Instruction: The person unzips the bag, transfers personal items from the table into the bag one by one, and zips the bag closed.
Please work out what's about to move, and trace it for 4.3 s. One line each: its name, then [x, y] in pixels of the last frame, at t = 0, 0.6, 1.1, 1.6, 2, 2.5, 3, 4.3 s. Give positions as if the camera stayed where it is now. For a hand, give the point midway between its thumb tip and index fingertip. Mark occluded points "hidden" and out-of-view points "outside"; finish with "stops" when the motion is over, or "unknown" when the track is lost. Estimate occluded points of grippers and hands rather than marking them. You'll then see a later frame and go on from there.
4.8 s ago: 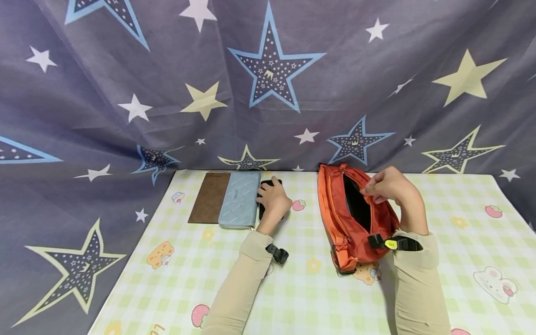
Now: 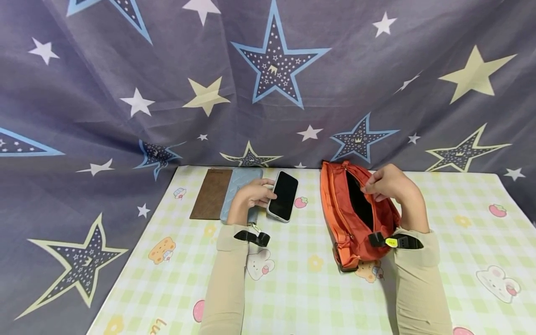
black smartphone in pale case: [282, 196] [283, 195] [288, 190] [305, 189] [314, 192] [317, 192] [324, 188] [344, 207]
left hand: [270, 190] [271, 188] [274, 184] [287, 183] [297, 185] [301, 185] [306, 184] [329, 200]

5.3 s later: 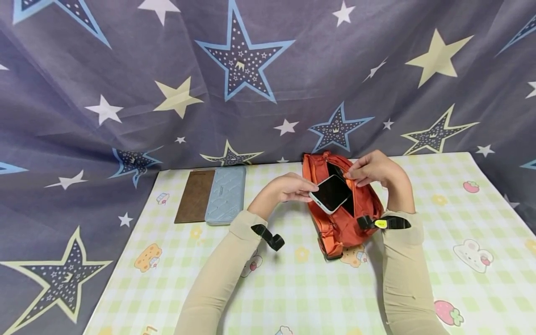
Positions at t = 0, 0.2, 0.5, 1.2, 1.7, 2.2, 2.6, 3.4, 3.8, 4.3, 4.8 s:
black smartphone in pale case: [331, 194] [332, 193] [334, 189] [339, 190] [340, 191] [341, 188] [342, 188] [342, 189] [343, 190] hidden hidden
left hand: [311, 189] [310, 188] [315, 187] [324, 190] [326, 194] [329, 189] [333, 191] [336, 195] [333, 194] [329, 191] [328, 188]

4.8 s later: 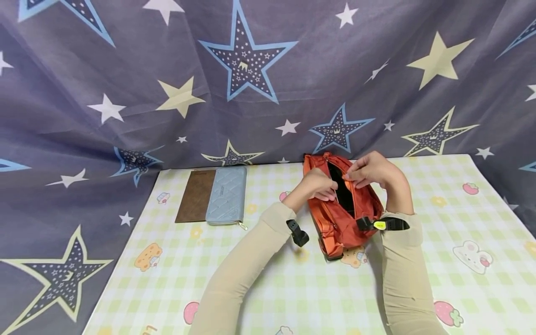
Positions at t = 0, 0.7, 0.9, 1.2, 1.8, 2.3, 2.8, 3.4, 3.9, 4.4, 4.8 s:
orange-red zippered waist bag: [343, 206] [342, 205] [342, 204] [343, 205] [342, 206] [341, 204] [323, 182] [311, 183] [309, 183] stops
left hand: [329, 189] [314, 199] [317, 209] [326, 216] [333, 229] [323, 228] [281, 192] [262, 170] [264, 173] [270, 168] [312, 162]
right hand: [338, 177] [333, 183] [333, 177] [325, 163] [319, 166] [324, 159] [348, 150] [344, 176] [347, 160] stops

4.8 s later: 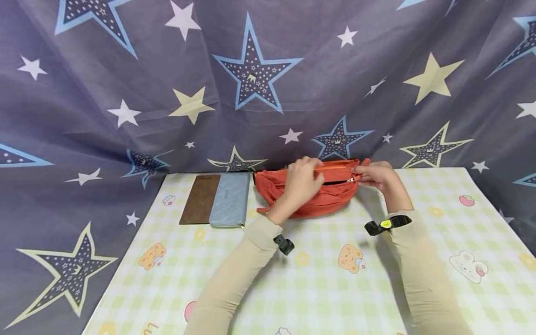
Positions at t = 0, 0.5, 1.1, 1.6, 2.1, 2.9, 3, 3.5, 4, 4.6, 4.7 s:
left hand: [314, 169] [346, 178] [347, 181] [341, 180] [340, 179] [332, 182] [331, 182] [331, 182] [325, 183] [318, 184] [317, 184]

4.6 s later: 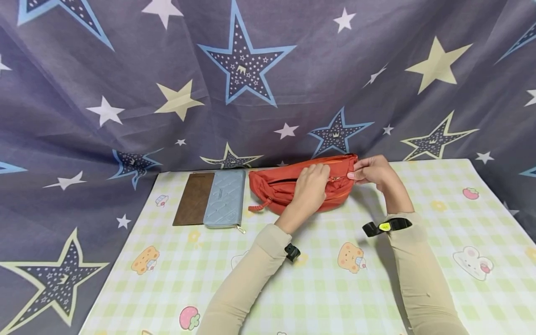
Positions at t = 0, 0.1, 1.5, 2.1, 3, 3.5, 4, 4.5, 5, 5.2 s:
left hand: [316, 181] [314, 181] [293, 175] [280, 176] [275, 177] [268, 177] [261, 181] [261, 184] [257, 185] [254, 185]

